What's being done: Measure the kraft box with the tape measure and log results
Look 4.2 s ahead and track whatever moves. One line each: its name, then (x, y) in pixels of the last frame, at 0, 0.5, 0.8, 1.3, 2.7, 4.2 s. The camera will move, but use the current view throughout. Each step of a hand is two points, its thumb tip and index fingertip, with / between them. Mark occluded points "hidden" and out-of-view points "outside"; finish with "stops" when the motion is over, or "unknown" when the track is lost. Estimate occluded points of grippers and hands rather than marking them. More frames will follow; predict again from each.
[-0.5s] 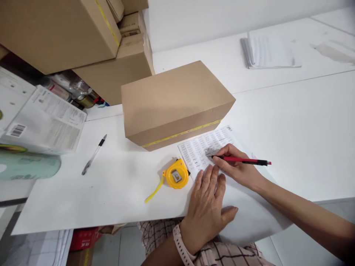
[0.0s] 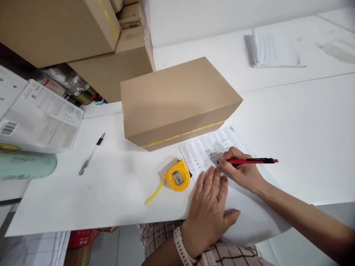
yellow tape measure: (178, 177) (178, 177) (178, 177) (178, 177) (178, 177) (84, 130)
red and black pen: (247, 161) (246, 162) (248, 160) (249, 159) (272, 154) (267, 167)
left hand: (241, 212)/(226, 177) (241, 212)/(226, 177) (242, 212)/(226, 177) (242, 213)/(226, 178) (242, 213)/(227, 180) (56, 120)/(72, 120)
right hand: (218, 158)/(228, 164) (218, 158)/(228, 164) (220, 157)/(228, 163) (220, 156)/(229, 163) (243, 143)/(245, 144) (271, 46)/(259, 50)

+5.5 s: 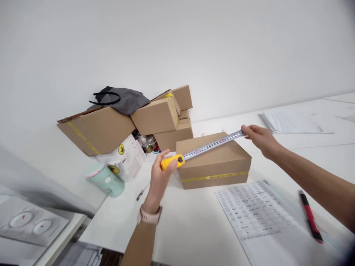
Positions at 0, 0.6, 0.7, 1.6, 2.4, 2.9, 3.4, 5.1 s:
yellow tape measure: (173, 163) (227, 192) (231, 197) (181, 199) (222, 191) (249, 208) (253, 211) outside
kraft box with yellow tape stripe: (212, 160) (212, 160) (212, 160) (212, 160) (214, 146) (214, 151) (213, 151) (212, 154)
left hand: (177, 160)/(171, 153) (223, 172)/(233, 178) (228, 179)/(235, 182) (188, 193)/(179, 183) (238, 194)/(221, 174) (268, 206)/(248, 192) (273, 215)/(252, 198) outside/(267, 245)
right hand: (238, 125)/(240, 134) (202, 132)/(206, 137) (202, 134)/(206, 138) (253, 134)/(243, 142) (226, 118)/(228, 126) (217, 122)/(227, 129) (214, 122)/(224, 128) unknown

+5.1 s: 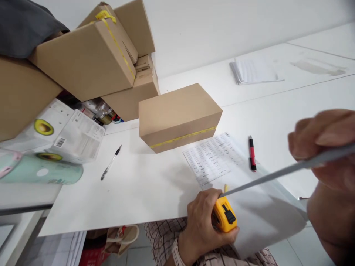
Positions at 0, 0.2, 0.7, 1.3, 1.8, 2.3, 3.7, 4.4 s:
yellow tape measure: (225, 214) (222, 213) (214, 202) (163, 106) (170, 105) (168, 107) stops
red and black pen: (252, 154) (252, 154) (253, 155) (242, 138) (274, 139) (260, 146) (247, 151) (248, 149)
left hand: (233, 231)/(221, 192) (235, 233)/(208, 188) (223, 214)/(195, 179) (175, 119)/(164, 78) (176, 111)/(170, 86) (215, 163)/(220, 157) (220, 179)/(221, 162) (219, 179)/(220, 162)

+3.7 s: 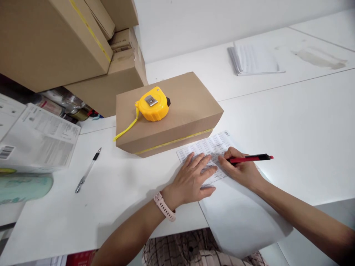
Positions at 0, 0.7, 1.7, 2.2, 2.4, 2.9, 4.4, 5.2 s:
yellow tape measure: (154, 105) (154, 105) (154, 105) (154, 105) (154, 105) (153, 102) outside (93, 122)
red and black pen: (247, 159) (248, 158) (248, 158) (256, 155) (251, 158) (256, 168) stops
left hand: (215, 189)/(216, 168) (214, 188)/(216, 168) (215, 189)/(216, 168) (209, 178)/(213, 167) (192, 161)/(200, 154) (167, 112)/(153, 94) outside (76, 115)/(94, 115)
right hand: (219, 157)/(230, 164) (219, 157)/(231, 165) (219, 155)/(232, 164) (247, 141)/(238, 137) (250, 141)/(237, 136) (253, 138)/(242, 134) (294, 60)/(318, 66) (191, 85)/(192, 96)

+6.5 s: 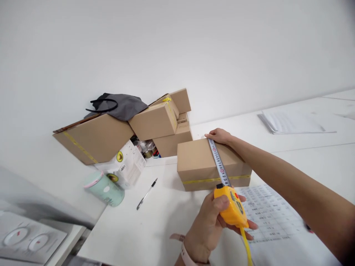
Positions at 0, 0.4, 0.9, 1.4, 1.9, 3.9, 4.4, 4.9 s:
yellow tape measure: (231, 206) (241, 215) (205, 217) (173, 180) (232, 231) outside outside outside
kraft box with yellow tape stripe: (212, 164) (212, 164) (212, 164) (224, 169) (219, 166) (215, 169) (213, 172) (213, 165)
left hand: (227, 197)/(238, 195) (248, 209)/(245, 202) (219, 230)/(195, 194) (180, 181)/(174, 167) (256, 260)/(229, 205) outside/(281, 260) outside/(272, 263) outside
right hand: (204, 136)/(211, 141) (204, 132)/(209, 139) (259, 139)/(249, 140) (249, 134)/(245, 146) (229, 136)/(221, 134) (211, 138)/(219, 145) (214, 140)/(222, 146) (235, 165)/(233, 161)

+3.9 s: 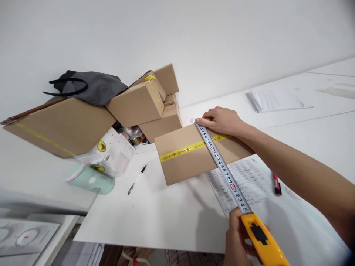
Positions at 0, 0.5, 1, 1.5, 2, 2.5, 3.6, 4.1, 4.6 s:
yellow tape measure: (263, 241) (264, 256) (264, 256) (271, 265) (268, 265) (187, 141) (189, 139) stops
red and black pen: (276, 183) (276, 183) (276, 183) (276, 183) (276, 183) (282, 174) (268, 167) (261, 165) (261, 165)
kraft box with yellow tape stripe: (201, 150) (199, 153) (199, 147) (200, 143) stops
left hand: outside/(252, 220) outside/(245, 223) outside/(248, 225) outside/(252, 226) outside/(239, 218) (199, 149)/(191, 126) (272, 229)/(259, 198) (272, 225)/(258, 198) (271, 225)/(258, 198)
right hand: (196, 119)/(204, 126) (198, 121)/(207, 127) (218, 145)/(218, 141) (278, 143)/(278, 141) (271, 174)/(279, 182) (281, 171)/(271, 169) (248, 175)/(261, 181) (248, 177)/(264, 186) (249, 177)/(266, 186)

